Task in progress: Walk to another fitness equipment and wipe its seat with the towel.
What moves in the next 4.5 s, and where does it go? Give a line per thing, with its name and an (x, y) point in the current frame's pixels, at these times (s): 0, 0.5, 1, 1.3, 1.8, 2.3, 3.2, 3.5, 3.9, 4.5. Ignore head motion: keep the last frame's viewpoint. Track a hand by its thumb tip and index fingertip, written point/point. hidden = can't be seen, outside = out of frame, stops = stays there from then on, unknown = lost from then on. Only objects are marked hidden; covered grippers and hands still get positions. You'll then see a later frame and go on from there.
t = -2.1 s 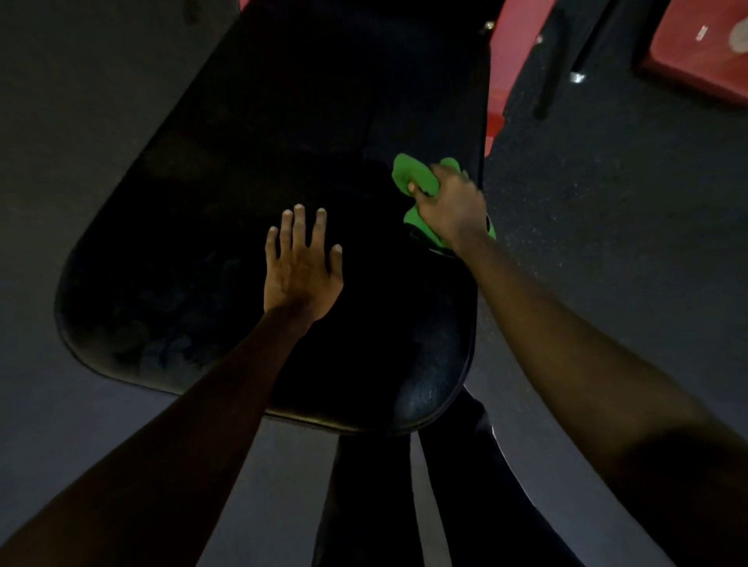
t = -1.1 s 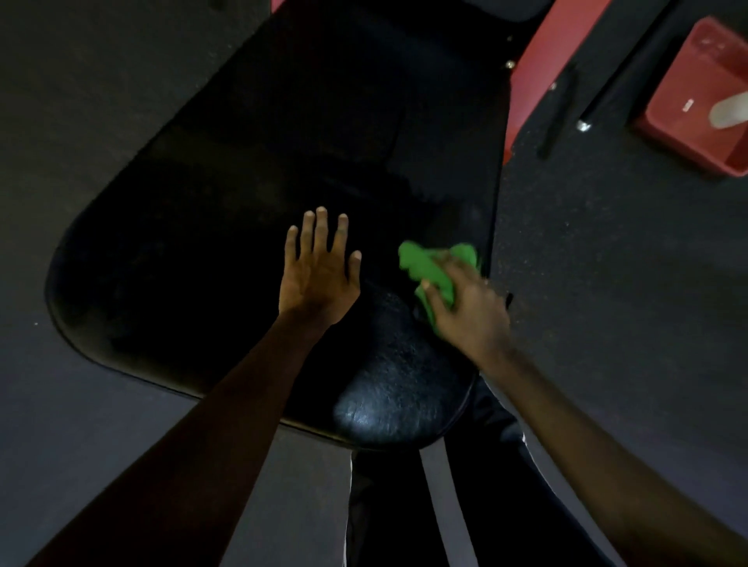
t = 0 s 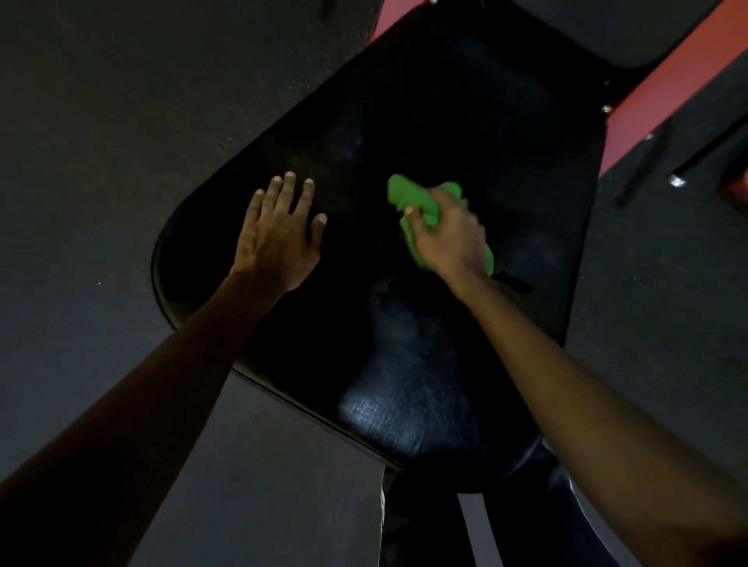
green towel: (432, 220) (388, 204) (389, 178) (318, 220) (282, 181) (290, 220) (333, 158) (335, 162) (349, 146) (305, 91)
left hand: (315, 215)/(298, 180) (292, 222)/(270, 184) (275, 221)/(256, 187) (221, 214)/(200, 177) (213, 209)/(197, 177) (227, 219)/(210, 184) (273, 203)/(251, 166) (278, 185)/(256, 150) (295, 163)/(270, 130) (297, 159)/(273, 129)
right hand: (401, 224)/(410, 205) (363, 196)/(374, 182) (362, 175)/(376, 164) (304, 223)/(307, 196) (257, 173)/(266, 155) (284, 223)/(272, 193) (327, 173)/(322, 147) (337, 168)/(328, 142) (345, 151)/(339, 128) (300, 90)/(297, 76)

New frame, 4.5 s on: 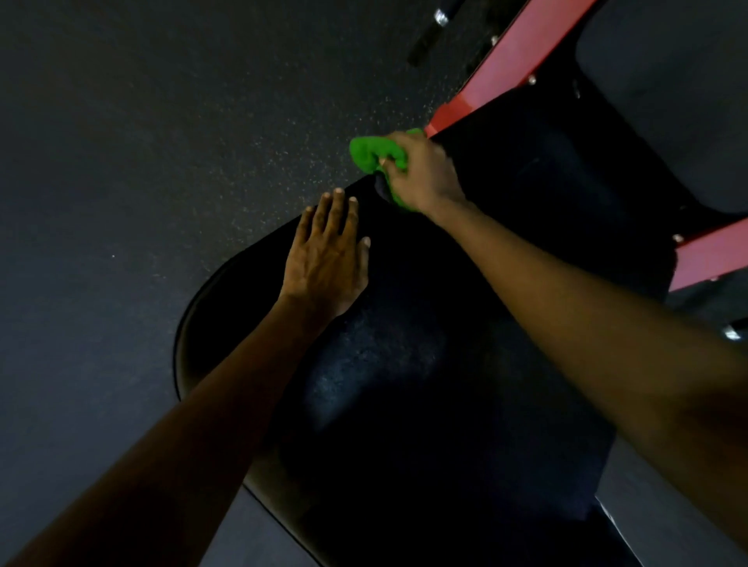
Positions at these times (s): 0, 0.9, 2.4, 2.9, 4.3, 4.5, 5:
green towel: (388, 163) (412, 192) (459, 220) (449, 224) (541, 237) (478, 303) (504, 278)
left hand: (362, 238)/(346, 198) (365, 243)/(349, 203) (368, 240)/(352, 196) (371, 241)/(354, 197) (411, 230)/(395, 192) stops
right hand: (384, 162)/(385, 144) (411, 192)/(409, 167) (456, 226)/(458, 200) (445, 218)/(447, 192) (520, 241)/(530, 220) (476, 305)/(476, 272) (493, 282)/(502, 254)

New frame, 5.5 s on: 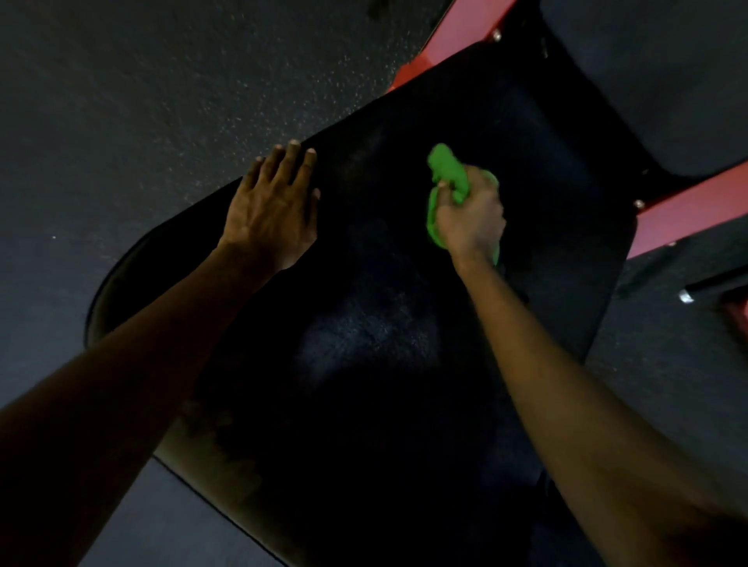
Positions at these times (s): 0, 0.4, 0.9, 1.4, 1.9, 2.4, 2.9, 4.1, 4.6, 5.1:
green towel: (458, 198) (450, 181) (394, 171) (348, 186) (348, 130) (235, 170) (223, 169) (257, 142) (206, 177) (282, 137)
left hand: (310, 189)/(298, 147) (291, 194)/(278, 149) (292, 193)/(278, 150) (273, 198)/(246, 157) (250, 256)/(258, 211) (194, 272)/(212, 212) (208, 276)/(229, 219) unknown
right hand: (433, 192)/(444, 174) (450, 182)/(461, 169) (392, 171)/(402, 151) (345, 175)/(352, 150) (336, 128)/(348, 116) (206, 173)/(231, 160) (193, 176)/(222, 163) (227, 146)/(251, 139) (176, 171)/(209, 153) (258, 126)/(283, 110)

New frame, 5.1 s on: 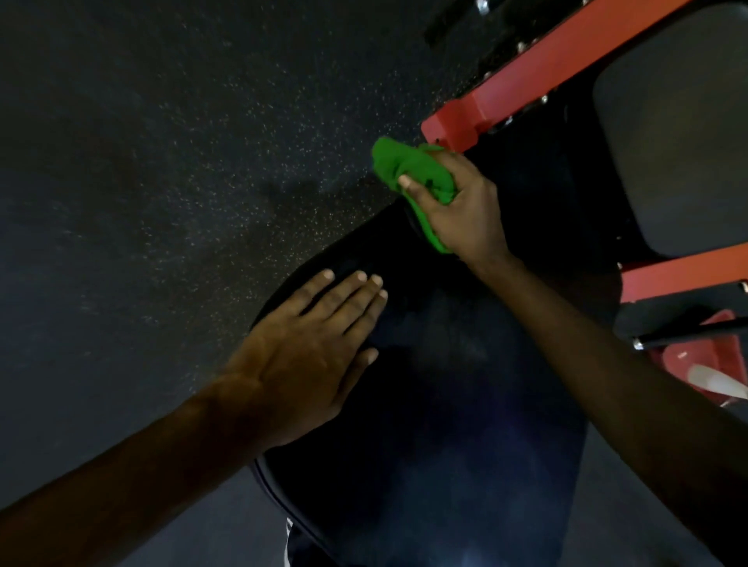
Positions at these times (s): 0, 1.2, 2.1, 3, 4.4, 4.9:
green towel: (421, 185) (452, 344) (529, 244) (471, 381) (568, 382) (561, 422)
left hand: (369, 348)/(372, 294) (425, 259)/(435, 205) (455, 244)/(445, 196) (448, 248)/(441, 207) (518, 332)/(511, 284) (510, 344)/(508, 294)
right hand: (407, 172)/(422, 155) (433, 348)/(445, 317) (527, 237)/(534, 224) (452, 396)/(452, 355) (561, 383)/(575, 363) (559, 416)/(575, 392)

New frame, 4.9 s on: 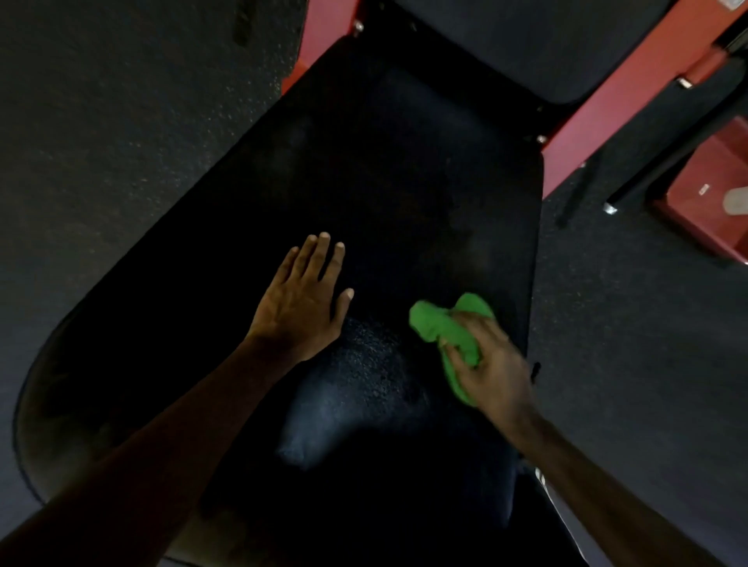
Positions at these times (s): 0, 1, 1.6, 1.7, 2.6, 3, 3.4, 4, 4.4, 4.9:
green towel: (457, 340) (487, 227) (475, 282) (484, 276) (496, 239) (499, 236) (520, 289) (527, 303) (529, 267) (532, 307)
left hand: (348, 290)/(333, 242) (349, 287)/(334, 240) (348, 286)/(333, 241) (352, 288)/(335, 243) (419, 285)/(409, 243) (422, 284)/(409, 242) (440, 277)/(425, 239) (440, 276)/(428, 236) (444, 277)/(435, 237) (489, 306)/(482, 266)
right hand: (453, 335)/(460, 303) (469, 226)/(480, 218) (455, 285)/(482, 255) (451, 293)/(493, 244) (463, 239)/(472, 214) (474, 231)/(488, 206) (493, 294)/(508, 258) (507, 314)/(524, 284) (517, 275)/(531, 254) (528, 312)/(540, 287)

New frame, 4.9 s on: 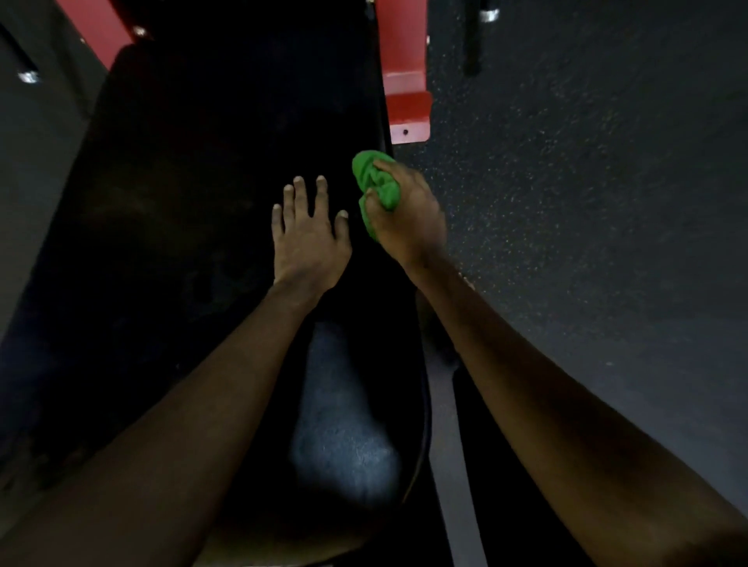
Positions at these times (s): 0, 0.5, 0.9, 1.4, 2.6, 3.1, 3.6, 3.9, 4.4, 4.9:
green towel: (379, 189) (406, 339) (399, 282) (388, 259) (364, 203) (327, 135) (306, 137) (277, 122) (233, 153) (270, 185)
left hand: (340, 215)/(316, 180) (345, 218)/(320, 185) (346, 216)/(321, 183) (343, 218)/(318, 184) (290, 219)/(263, 194) (286, 222)/(258, 193) (282, 222)/(259, 195) (242, 219)/(213, 201) (203, 229)/(173, 209) (191, 218)/(166, 195)
right hand: (372, 197)/(378, 163) (388, 335)/(399, 289) (386, 302)/(397, 257) (379, 264)/(390, 223) (348, 227)/(342, 186) (300, 152)/(296, 123) (283, 149)/(274, 125) (262, 143)/(250, 121) (213, 165)/(202, 148) (251, 203)/(238, 183)

